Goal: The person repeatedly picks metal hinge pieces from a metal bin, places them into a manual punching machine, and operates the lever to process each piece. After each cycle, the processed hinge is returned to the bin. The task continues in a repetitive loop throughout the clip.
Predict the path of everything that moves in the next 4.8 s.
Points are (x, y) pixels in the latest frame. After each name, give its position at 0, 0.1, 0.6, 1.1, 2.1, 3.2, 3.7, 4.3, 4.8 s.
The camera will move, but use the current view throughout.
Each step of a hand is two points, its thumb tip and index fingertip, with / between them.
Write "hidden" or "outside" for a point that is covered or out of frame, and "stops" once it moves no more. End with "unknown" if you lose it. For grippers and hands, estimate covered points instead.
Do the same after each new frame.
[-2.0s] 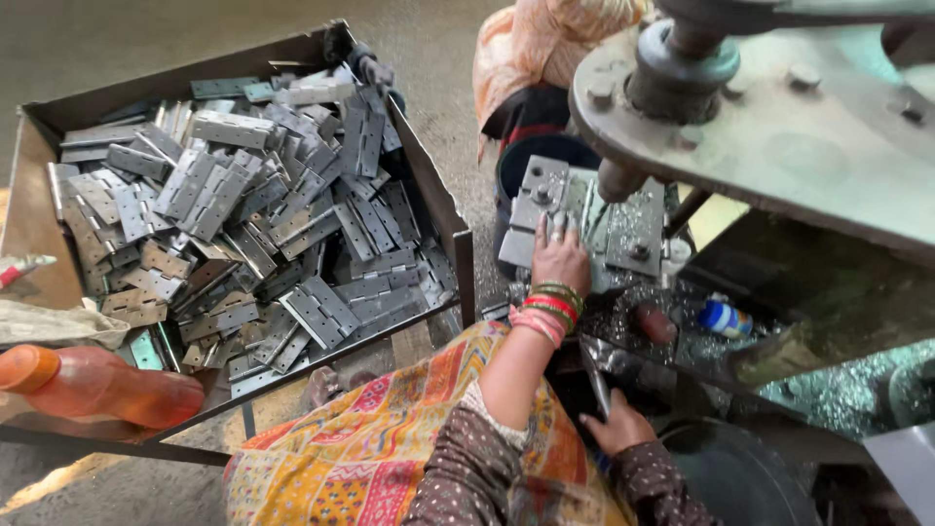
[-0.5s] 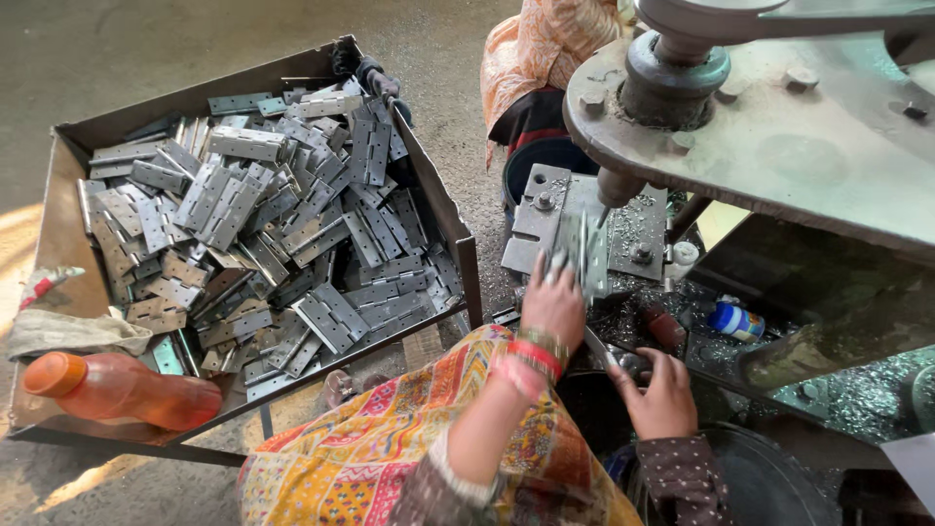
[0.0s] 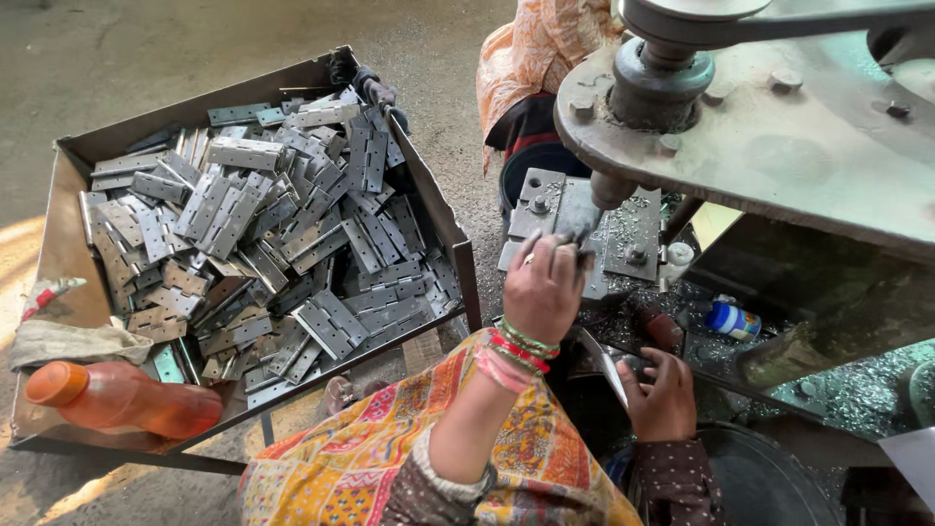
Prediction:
steel butt hinge: (571, 226) (542, 240) (576, 272) (577, 250) (578, 233) (585, 204) (569, 201) (578, 191) (578, 191)
steel butt hinge: (330, 323) (330, 323) (330, 323) (330, 323) (330, 323) (330, 323) (330, 323) (304, 301) (299, 300)
metal machine lever handle: (611, 374) (611, 373) (613, 370) (603, 392) (613, 382) (616, 367) (605, 386) (653, 347) (640, 339)
left hand: (589, 260)/(570, 255) (584, 250)/(579, 243) (580, 302)/(566, 263) (576, 274)/(569, 261) (573, 266)/(568, 252) (580, 241)/(575, 234) (566, 257)/(566, 250) (345, 298)/(327, 261) (341, 303)/(325, 260)
right hand: (620, 364)/(646, 350) (620, 365)/(644, 351) (620, 364)/(644, 352) (591, 413)/(619, 400) (602, 410)/(631, 400) (597, 401)/(632, 395) (593, 412)/(617, 400) (630, 364)/(657, 349) (613, 352)/(638, 342)

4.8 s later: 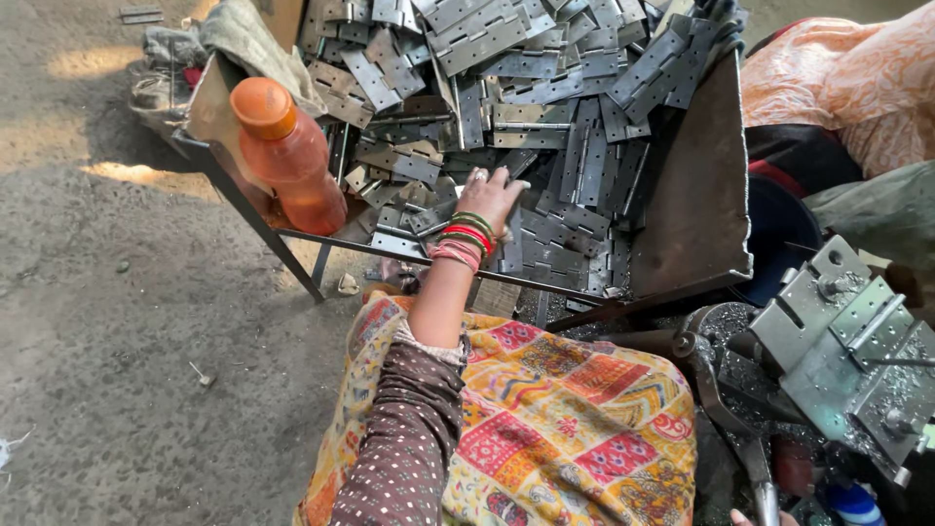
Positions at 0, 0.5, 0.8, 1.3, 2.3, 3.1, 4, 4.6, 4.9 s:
steel butt hinge: (489, 212) (494, 212) (798, 377) (873, 428) (851, 399) (856, 367) (854, 339) (815, 413) (833, 453)
metal machine lever handle: (763, 489) (738, 498) (726, 503) (726, 513) (675, 494) (685, 495) (687, 502) (754, 522) (752, 512)
left hand: (504, 234)/(524, 181) (524, 252)/(531, 246) (710, 372)/(729, 360) (800, 437)/(812, 409) (804, 416)/(799, 390) (806, 403)/(805, 377) (821, 369)/(813, 358) (810, 450)/(812, 428) (848, 464)/(841, 455)
right hand: (724, 479)/(749, 485) (713, 503)/(736, 502) (703, 512)/(729, 515) (703, 517)/(733, 520) (656, 502)/(680, 507) (658, 509)/(693, 512) (661, 517)/outside (751, 523)/(785, 524) outside

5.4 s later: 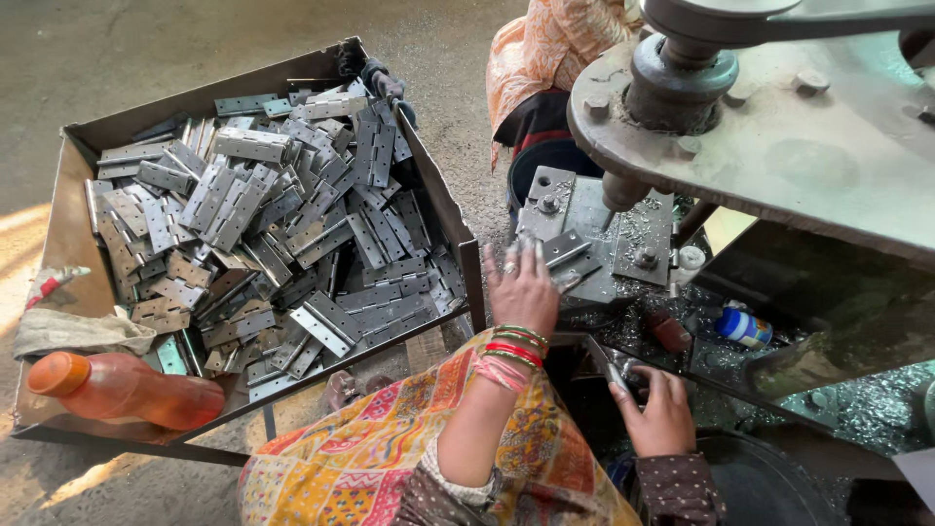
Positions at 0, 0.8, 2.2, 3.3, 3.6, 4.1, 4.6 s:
steel butt hinge: (562, 260) (580, 257) (592, 220) (590, 196) stops
steel butt hinge: (326, 323) (326, 323) (326, 323) (306, 310) (311, 307) (303, 307) (418, 232)
metal machine lever handle: (614, 376) (604, 401) (616, 394) (661, 355) (663, 358) (639, 371) (622, 379)
left hand: (557, 280)/(533, 243) (575, 284)/(567, 273) (584, 263)/(581, 258) (346, 322)/(311, 319) (336, 324)/(295, 318) (321, 314)/(284, 323) (424, 262)/(394, 233)
right hand: (614, 388)/(638, 372) (591, 419)/(620, 399) (600, 414)/(634, 403) (639, 380)/(659, 384) (642, 384)/(662, 380) (617, 391)/(640, 389) (607, 402)/(637, 401)

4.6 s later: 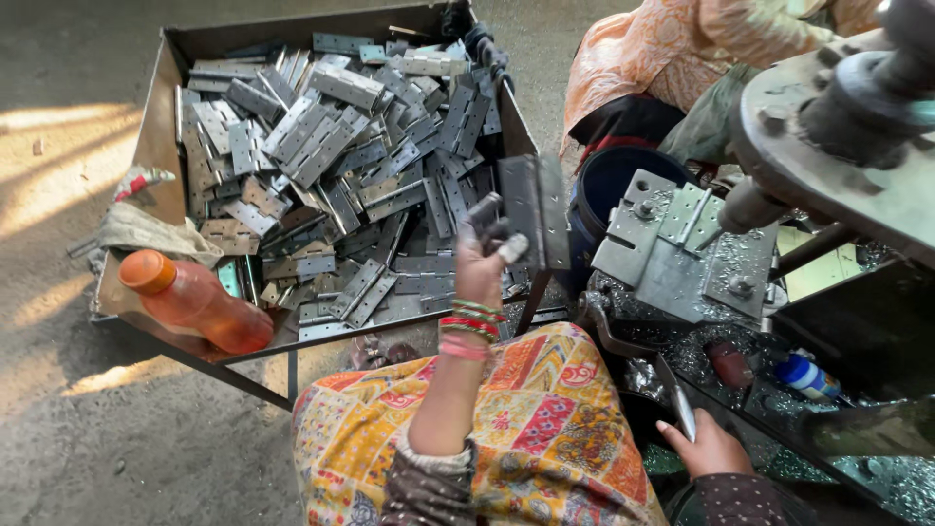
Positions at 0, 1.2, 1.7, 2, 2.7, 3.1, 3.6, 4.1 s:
steel butt hinge: (532, 212) (704, 269) (694, 282) (701, 251) (713, 225) (708, 213) (712, 256) (757, 274)
metal machine lever handle: (681, 403) (681, 398) (662, 417) (655, 417) (657, 416) (660, 413) (692, 401) (694, 403)
left hand: (519, 245)/(492, 209) (678, 299)/(672, 276) (668, 305)/(664, 285) (676, 277)/(668, 253) (677, 270)/(675, 256) (682, 245)/(678, 236) (675, 294)/(677, 273) (722, 296)/(717, 286)
right hand: (662, 422)/(691, 428) (659, 418)/(692, 419) (646, 434)/(678, 428) (643, 435)/(671, 427) (636, 440)/(666, 430) (644, 433)/(673, 434) (682, 403)/(714, 393) (703, 401)/(731, 390)

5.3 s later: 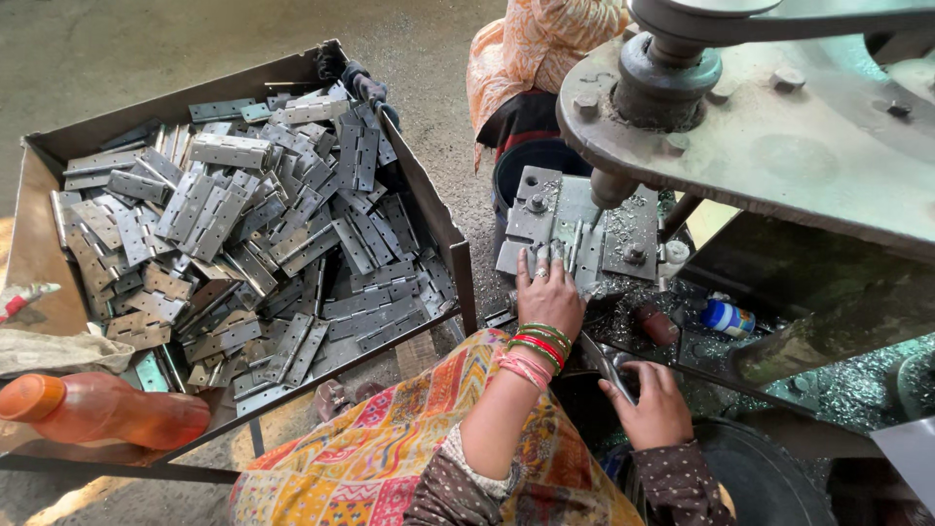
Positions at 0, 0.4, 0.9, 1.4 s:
steel butt hinge: (574, 253) (574, 250) (576, 240) (581, 216)
metal machine lever handle: (615, 377) (602, 394) stops
left hand: (584, 292)/(561, 264) (569, 288)/(561, 268) (571, 270)/(563, 254) (579, 248)/(571, 233)
right hand: (606, 386)/(631, 370) (588, 424)/(619, 399) (590, 418)/(614, 409) (592, 415)/(619, 405)

